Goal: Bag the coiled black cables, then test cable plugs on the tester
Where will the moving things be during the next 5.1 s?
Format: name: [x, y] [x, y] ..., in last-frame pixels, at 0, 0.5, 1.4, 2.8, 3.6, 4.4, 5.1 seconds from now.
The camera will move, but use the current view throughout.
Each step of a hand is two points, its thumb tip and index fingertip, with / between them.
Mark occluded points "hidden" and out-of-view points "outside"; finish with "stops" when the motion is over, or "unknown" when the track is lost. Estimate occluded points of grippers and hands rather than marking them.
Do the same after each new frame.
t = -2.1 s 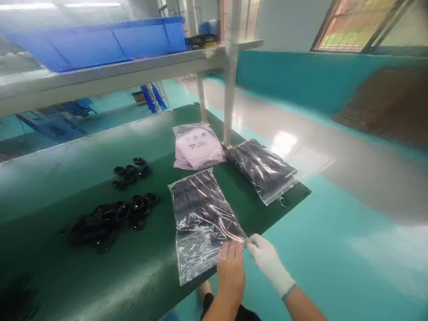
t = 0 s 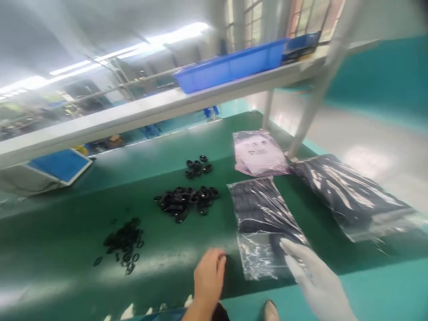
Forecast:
coiled black cable: [203, 210] [195, 220] [197, 233] [166, 237] stops
coiled black cable: hidden [172, 212] [174, 215] [142, 253] [138, 245] [132, 253] [140, 245]
left hand: [222, 260]/[225, 259] [196, 221]/[196, 223] [174, 229]/[179, 224] [156, 238]/[165, 232] [152, 259]/[153, 256] [148, 240]/[156, 236] [152, 261]/[150, 259]
right hand: [287, 257]/[280, 241] [197, 238]/[203, 226] [198, 240]/[198, 227] [145, 253]/[146, 245] [150, 237]/[144, 240] [129, 256]/[136, 243] [150, 240]/[150, 234]

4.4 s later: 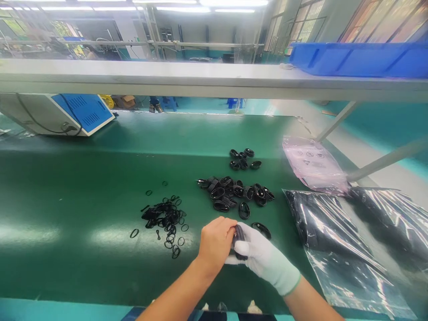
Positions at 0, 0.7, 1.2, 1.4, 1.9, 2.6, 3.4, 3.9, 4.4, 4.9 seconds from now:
coiled black cable: [239, 243] [243, 235] [240, 241] [241, 238] [236, 239] [238, 235] [231, 235] [238, 240] [240, 233] [234, 235]
left hand: [228, 227]/[238, 225] [240, 253]/[242, 251] [241, 263]/[239, 259] [241, 260]/[238, 259] [224, 226]/[233, 224] [234, 231]/[240, 218] [223, 224]/[235, 220] [227, 229]/[241, 226] [231, 228]/[231, 230] [236, 232]/[235, 234]
right hand: [236, 245]/[227, 228] [246, 229]/[237, 221] [240, 236]/[235, 236] [241, 233]/[235, 233] [230, 243]/[225, 225] [241, 227]/[229, 224] [240, 231]/[228, 218] [238, 251]/[228, 229] [237, 244]/[233, 225] [228, 246]/[226, 226]

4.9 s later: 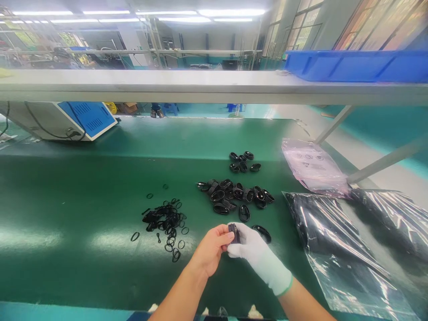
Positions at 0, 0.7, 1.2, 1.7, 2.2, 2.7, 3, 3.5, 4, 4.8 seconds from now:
coiled black cable: [261, 234] [261, 234] [261, 234] [261, 234] [261, 234] [261, 234] [261, 234] [261, 232] [256, 230] [250, 238]
coiled black cable: [234, 236] [230, 240] [232, 239] [231, 243] [229, 240] [232, 238] [232, 242] [228, 240] [227, 243] [244, 239]
left hand: [236, 234]/[235, 236] [223, 229]/[233, 226] [224, 229]/[235, 224] [223, 230]/[237, 227] [224, 229]/[235, 226] [237, 227]/[239, 224] [239, 231]/[240, 229] [224, 231]/[232, 230] [221, 256]/[228, 229] [245, 258]/[244, 228]
right hand: [228, 248]/[226, 228] [235, 242]/[224, 235] [234, 234]/[227, 235] [233, 242]/[225, 239] [238, 245]/[236, 226] [242, 245]/[235, 240] [242, 243]/[234, 245] [269, 227]/[263, 224] [256, 239]/[254, 223] [248, 244]/[243, 235]

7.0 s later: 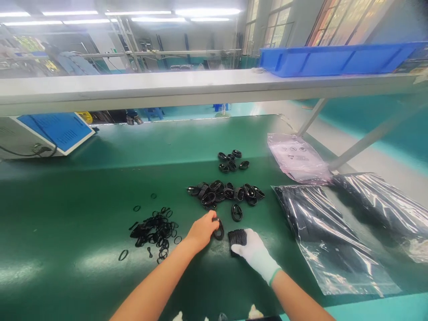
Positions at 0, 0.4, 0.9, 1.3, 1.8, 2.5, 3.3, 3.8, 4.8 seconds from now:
coiled black cable: [218, 228] [220, 243] [228, 246] [227, 244] [227, 245] [225, 248] [228, 245] stops
coiled black cable: [209, 199] [209, 199] [209, 199] [209, 199] [214, 253] [219, 250] [222, 246] [220, 247] hidden
left hand: [212, 229]/[219, 230] [218, 258]/[224, 229] [229, 265]/[229, 233] [210, 207]/[209, 205] [207, 255]/[215, 250] [224, 267]/[221, 235] [224, 262]/[223, 231] [225, 261]/[223, 231] [229, 260]/[226, 231]

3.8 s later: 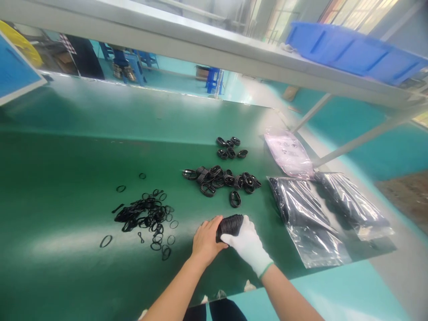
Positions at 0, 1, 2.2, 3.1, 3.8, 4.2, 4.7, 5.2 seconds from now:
clear plastic bag partly filled with cables: [306, 218] [306, 218] [316, 214] [307, 213] [303, 210] stops
left hand: [223, 244]/[221, 217] [229, 244]/[227, 216] [312, 249]/[311, 252] [311, 259]/[315, 266] [302, 248]/[301, 238] [298, 251]/[298, 252] [300, 253]/[302, 261] [312, 221]/[313, 219]

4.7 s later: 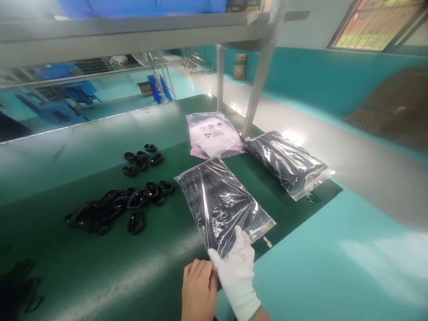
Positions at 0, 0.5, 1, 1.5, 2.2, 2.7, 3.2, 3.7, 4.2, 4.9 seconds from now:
clear plastic bag partly filled with cables: [221, 205] [221, 205] [219, 204] [219, 208] [216, 210] [214, 212] [215, 213] [213, 214] [214, 212] [217, 208]
left hand: [211, 273]/[213, 284] [220, 223]/[224, 217] [211, 247]/[209, 233] [206, 274]/[213, 281] [198, 243]/[207, 228] [207, 271]/[214, 279] [208, 278]/[215, 281] [207, 276]/[215, 281] [206, 276]/[214, 284] [208, 275]/[212, 279]
right hand: [218, 248]/[240, 228] [242, 239]/[233, 230] [242, 237]/[240, 233] [237, 250]/[232, 242] [226, 260]/[222, 246] [220, 257]/[208, 243] [209, 252]/[199, 232] [224, 253]/[209, 241] [215, 245]/[209, 234] [230, 262]/[222, 248]

